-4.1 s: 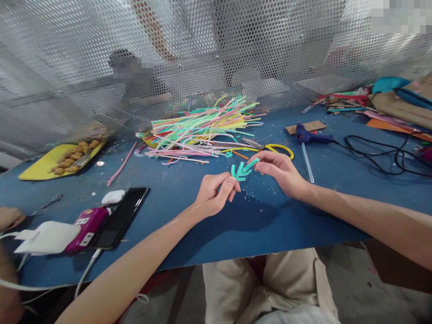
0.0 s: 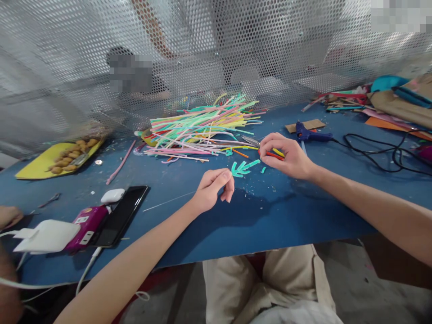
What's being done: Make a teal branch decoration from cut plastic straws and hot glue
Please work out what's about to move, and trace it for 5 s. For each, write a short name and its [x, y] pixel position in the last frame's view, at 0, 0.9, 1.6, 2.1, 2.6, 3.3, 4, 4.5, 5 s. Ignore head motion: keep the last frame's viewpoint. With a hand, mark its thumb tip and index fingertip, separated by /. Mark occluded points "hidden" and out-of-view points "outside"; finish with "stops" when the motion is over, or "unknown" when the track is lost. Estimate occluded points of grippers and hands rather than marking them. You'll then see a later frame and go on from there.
teal branch decoration: [242, 169] [263, 141] [252, 157] [248, 161] [249, 164] [245, 162] [245, 162] [251, 172] [255, 200]
left hand: [231, 173]/[231, 193] [198, 153]/[201, 150] [233, 166]/[232, 157] [240, 171]/[241, 171] [240, 172]/[240, 177] [237, 171]/[238, 173] [238, 171]/[237, 176] [237, 178]/[238, 181] [244, 198]/[236, 197]
right hand: [263, 160]/[261, 163] [262, 145]/[263, 148] [253, 160]/[255, 160] [249, 165]/[251, 164] [251, 167]/[254, 166] [254, 168]/[248, 145] [249, 170]/[249, 142] [269, 140]/[271, 143] [256, 160]/[257, 163]

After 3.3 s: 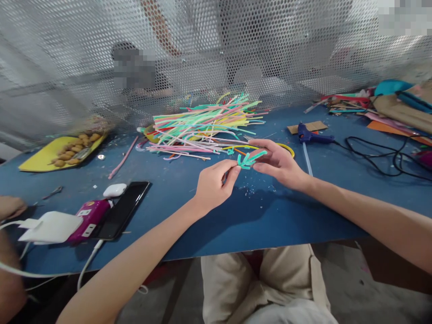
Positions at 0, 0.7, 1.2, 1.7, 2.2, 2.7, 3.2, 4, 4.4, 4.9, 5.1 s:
teal branch decoration: [247, 161] [247, 161] [252, 171] [255, 198] stops
left hand: [239, 169]/[239, 171] [240, 170]/[239, 174] [238, 176]/[239, 179] [244, 196]/[237, 195] [249, 200]/[248, 200] [253, 200]/[250, 197] [250, 202]/[249, 197] [246, 210]/[252, 207] stops
right hand: [256, 167]/[250, 144] [251, 168]/[251, 141] [271, 140]/[273, 142] [258, 159]/[259, 162] [257, 162]/[255, 168] [262, 190]/[261, 192] [265, 198]/[268, 200] [264, 197]/[265, 198] [263, 197]/[264, 197] [263, 195]/[263, 197] [263, 193]/[260, 194]

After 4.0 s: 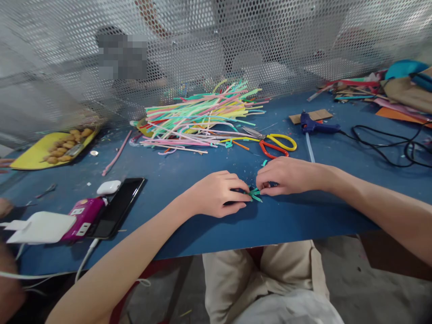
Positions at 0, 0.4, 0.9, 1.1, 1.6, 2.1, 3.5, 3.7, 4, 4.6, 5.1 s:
teal branch decoration: [255, 193] [256, 192] [256, 192] [257, 192] [258, 192] [254, 194] [243, 179] [243, 178] [243, 177] [246, 183] [245, 176]
blue hot glue gun: [312, 125] [312, 125] [312, 125] [312, 125] [312, 125] [312, 125] [309, 124] [310, 124] [310, 121] [310, 96] [291, 143]
left hand: [244, 206]/[251, 204] [245, 207]/[254, 202] [245, 208]/[253, 201] [246, 208]/[253, 201] [247, 205]/[256, 198] [248, 200]/[241, 191] [235, 171]/[231, 178] [235, 171]/[229, 179] [235, 171]/[230, 180] [237, 173]/[237, 177] [234, 170]/[233, 177]
right hand: [264, 193]/[265, 193] [263, 193]/[264, 193] [262, 191]/[263, 193] [262, 188]/[260, 190] [260, 180]/[255, 184] [268, 191]/[269, 192] [312, 126]/[312, 117] [314, 132]/[312, 120] [311, 130]/[315, 120] [309, 109]/[299, 117] [295, 144]/[296, 162]

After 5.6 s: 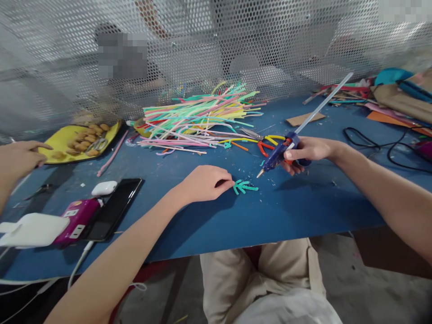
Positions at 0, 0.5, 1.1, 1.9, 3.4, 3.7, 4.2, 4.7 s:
teal branch decoration: [243, 186] [247, 179] [249, 179] [249, 179] [246, 177] [248, 180] [248, 180] [249, 184]
blue hot glue gun: [283, 150] [276, 155] [274, 155] [273, 155] [281, 152] [283, 155] [282, 154] [286, 149]
left hand: [232, 184]/[226, 190] [238, 188]/[247, 182] [240, 190]/[247, 185] [240, 190]/[244, 186] [230, 172]/[231, 175] [231, 176]/[233, 178] [230, 178]/[234, 177] [236, 178]/[238, 177]
right hand: [284, 158]/[290, 171] [274, 164]/[285, 173] [272, 164]/[287, 173] [271, 163]/[288, 172] [280, 163]/[288, 169] [280, 166]/[292, 172] [280, 165]/[292, 172] [286, 157]/[293, 168]

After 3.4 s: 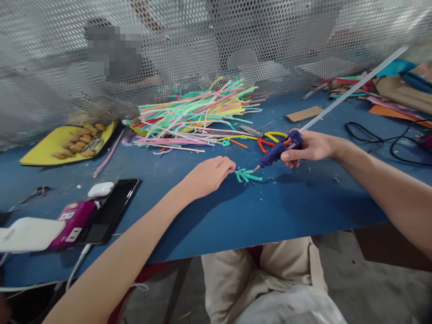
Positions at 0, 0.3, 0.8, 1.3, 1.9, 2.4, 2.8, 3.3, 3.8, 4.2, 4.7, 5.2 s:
teal branch decoration: [246, 176] [248, 179] [248, 178] [249, 183] [244, 161] [241, 155] [241, 159] [248, 169] [246, 170] [246, 169] [246, 169] [215, 135]
blue hot glue gun: [282, 148] [284, 152] [286, 150] [292, 145] [304, 124] [301, 123] [300, 124] [296, 133] [290, 142] [289, 143] [289, 143] [299, 107]
left hand: [229, 171]/[231, 174] [230, 174]/[232, 176] [229, 177]/[234, 175] [235, 176]/[237, 175] [234, 164]/[233, 166] [230, 159]/[225, 159] [227, 162]/[236, 159] [230, 168]/[237, 166] [229, 168]/[234, 167] [229, 168]/[234, 166] [229, 168]/[234, 165] [204, 142]/[206, 141]
right hand: [281, 160]/[289, 166] [281, 164]/[294, 169] [281, 163]/[293, 169] [287, 154]/[294, 165] [300, 131]/[295, 152] [299, 129]/[290, 149] [299, 131]/[290, 151] [293, 141]/[292, 157] [286, 152]/[294, 163] [285, 154]/[294, 164] [285, 155]/[296, 165] [295, 120]/[293, 113]

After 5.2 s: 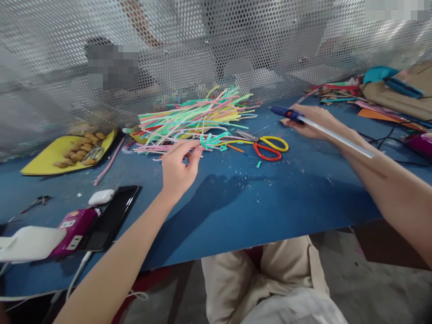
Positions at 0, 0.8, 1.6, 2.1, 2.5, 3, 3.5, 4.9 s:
teal branch decoration: [212, 141] [230, 160] [227, 149] [234, 153] [237, 155] [240, 161] stops
blue hot glue gun: [289, 113] [287, 127] stops
short teal straw piece: [259, 165] hidden [246, 155] [242, 160] [243, 162] [253, 149] [248, 158] [248, 158]
left hand: [201, 149]/[203, 148] [219, 164]/[226, 156] [218, 157]/[219, 167] [227, 161]/[227, 173] [229, 164]/[229, 173] [228, 168]/[228, 168] stops
right hand: [287, 125]/[286, 119] [259, 168]/[261, 169] [248, 155]/[251, 153] [245, 164]/[251, 160] [245, 163]/[250, 159] [256, 150]/[264, 144] [251, 157]/[252, 141] [250, 160]/[253, 147]

